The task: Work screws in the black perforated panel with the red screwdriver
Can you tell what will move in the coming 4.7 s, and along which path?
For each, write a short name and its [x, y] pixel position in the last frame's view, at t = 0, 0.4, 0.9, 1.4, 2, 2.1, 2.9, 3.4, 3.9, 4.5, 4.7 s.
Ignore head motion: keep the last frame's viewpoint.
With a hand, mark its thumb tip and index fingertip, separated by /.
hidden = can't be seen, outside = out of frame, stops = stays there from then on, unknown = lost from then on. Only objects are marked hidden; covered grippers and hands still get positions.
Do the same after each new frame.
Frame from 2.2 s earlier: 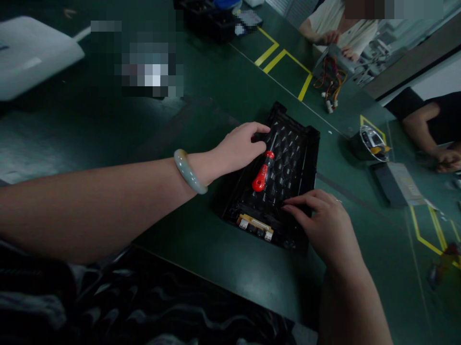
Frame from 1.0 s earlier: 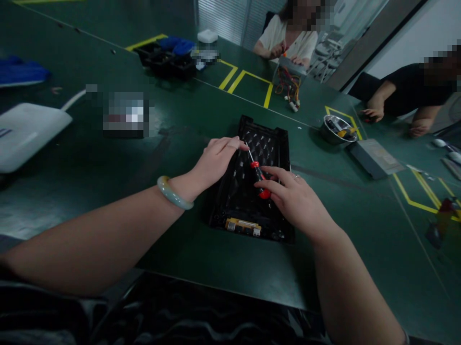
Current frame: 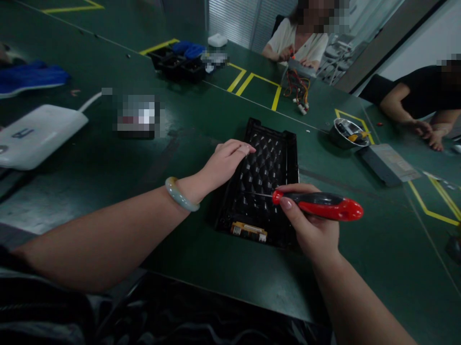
red and black screwdriver: [308, 202] [318, 215] [340, 195] [346, 188] [340, 200] [333, 204] [324, 202] [324, 202] [337, 205] [340, 233] [340, 244]
left hand: [246, 146]/[256, 152] [247, 146]/[256, 152] [262, 160]/[267, 168] [267, 183]/[267, 177] [249, 205]/[253, 205] [247, 207]/[249, 208] [239, 217]/[232, 216] [239, 217]/[232, 217] [242, 215]/[232, 214] stops
right hand: [283, 200]/[284, 191] [284, 214]/[282, 206] [324, 185]/[316, 188] [347, 176]/[331, 181] [317, 195]/[310, 199] [307, 200]/[302, 202] [300, 199]/[294, 202] [299, 198]/[293, 202] [311, 201]/[304, 202] [298, 229]/[292, 222] [298, 237]/[293, 227]

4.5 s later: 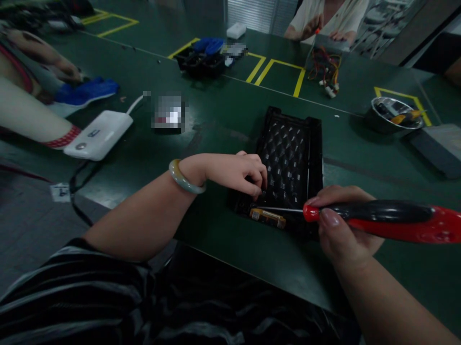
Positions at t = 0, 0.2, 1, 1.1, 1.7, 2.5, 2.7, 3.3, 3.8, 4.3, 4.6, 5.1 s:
red and black screwdriver: [367, 218] [366, 228] [347, 188] [347, 187] [357, 185] [349, 184] [347, 185] [340, 214] [344, 200] [352, 188] [353, 185] [361, 199]
left hand: [262, 196]/[254, 198] [262, 198]/[252, 200] [257, 203]/[253, 203] [258, 203]/[253, 204] [256, 204]/[253, 204] stops
right hand: [318, 212]/[312, 205] [318, 219]/[313, 210] [316, 184]/[311, 186] [317, 182]/[311, 186] [324, 181]/[318, 186] [322, 179]/[317, 184] [322, 181]/[315, 184] [305, 210]/[311, 196] [304, 207]/[310, 178] [311, 205]/[355, 155] [304, 204]/[356, 147] [311, 207]/[365, 146]

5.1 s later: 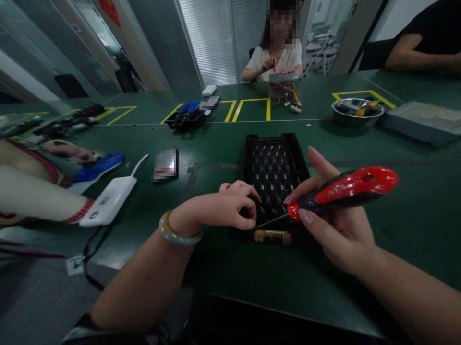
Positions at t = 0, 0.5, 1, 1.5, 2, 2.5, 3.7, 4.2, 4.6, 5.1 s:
red and black screwdriver: [331, 195] [384, 159] [369, 159] [369, 159] [371, 157] [354, 162] [338, 166] [346, 165] [344, 166] [334, 169]
left hand: [254, 226]/[251, 225] [257, 224]/[249, 226] [266, 203]/[262, 206] [281, 212]/[283, 200] [279, 210]/[282, 204] [280, 203]/[277, 199] [276, 202]/[277, 203] [281, 216]/[279, 211] [283, 222]/[284, 218] [282, 223]/[284, 223]
right hand: [296, 214]/[314, 150] [340, 168]/[360, 136] [330, 170]/[350, 140] [341, 165]/[350, 146] [347, 164]/[356, 146] [341, 161]/[345, 152] [321, 170]/[326, 157] [330, 166]/[335, 156] [331, 167]/[332, 157] [323, 172]/[322, 162]

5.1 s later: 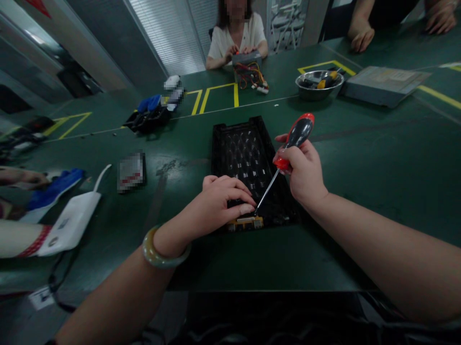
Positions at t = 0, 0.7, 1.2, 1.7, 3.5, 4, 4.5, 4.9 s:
red and black screwdriver: [290, 146] [292, 147] [309, 142] [290, 144] [290, 141] [291, 152] [323, 122] [307, 129]
right hand: [280, 150]/[280, 141] [282, 151]/[281, 142] [280, 162]/[286, 141] [262, 184]/[261, 159] [268, 171]/[270, 127] [303, 151]/[313, 117] [314, 126]/[326, 113] [298, 132]/[313, 123]

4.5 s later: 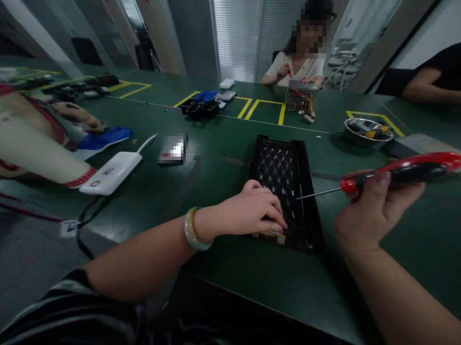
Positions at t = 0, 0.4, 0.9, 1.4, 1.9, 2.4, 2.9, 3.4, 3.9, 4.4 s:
red and black screwdriver: [389, 175] [369, 176] [369, 174] [363, 178] [370, 177] [362, 181] [363, 177] [365, 177] stops
left hand: [282, 229]/[285, 231] [285, 222]/[285, 225] [279, 208]/[284, 198] [283, 209]/[282, 204] [281, 205]/[280, 202] [289, 230]/[292, 230] [291, 232]/[296, 231] [286, 233]/[289, 230] [289, 239]/[296, 239] [288, 234]/[294, 235]
right hand: [379, 176]/[394, 169] [360, 175]/[377, 173] [376, 169]/[372, 173] [370, 171]/[363, 175] [374, 173]/[369, 174] [347, 185]/[356, 172] [346, 184]/[354, 170] [349, 189]/[356, 172] stops

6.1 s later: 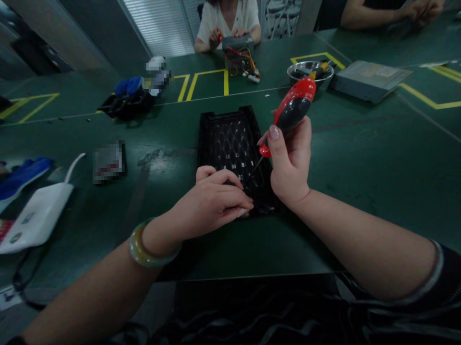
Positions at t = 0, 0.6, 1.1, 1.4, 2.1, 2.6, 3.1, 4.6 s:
red and black screwdriver: [287, 117] [283, 125] [322, 134] [288, 154] [274, 142] [283, 136] [290, 133] [247, 163]
left hand: [246, 206]/[252, 209] [247, 212]/[245, 212] [245, 211]/[245, 209] [244, 211]/[245, 207] [244, 213]/[243, 207] [244, 214]/[244, 206] [247, 215]/[244, 206] [191, 144]/[191, 135]
right hand: [274, 131]/[277, 119] [269, 138]/[275, 125] [337, 131]/[314, 93] [293, 171]/[284, 121] [276, 162]/[255, 91] [294, 145]/[257, 129] [303, 116]/[281, 113] [257, 151]/[241, 149]

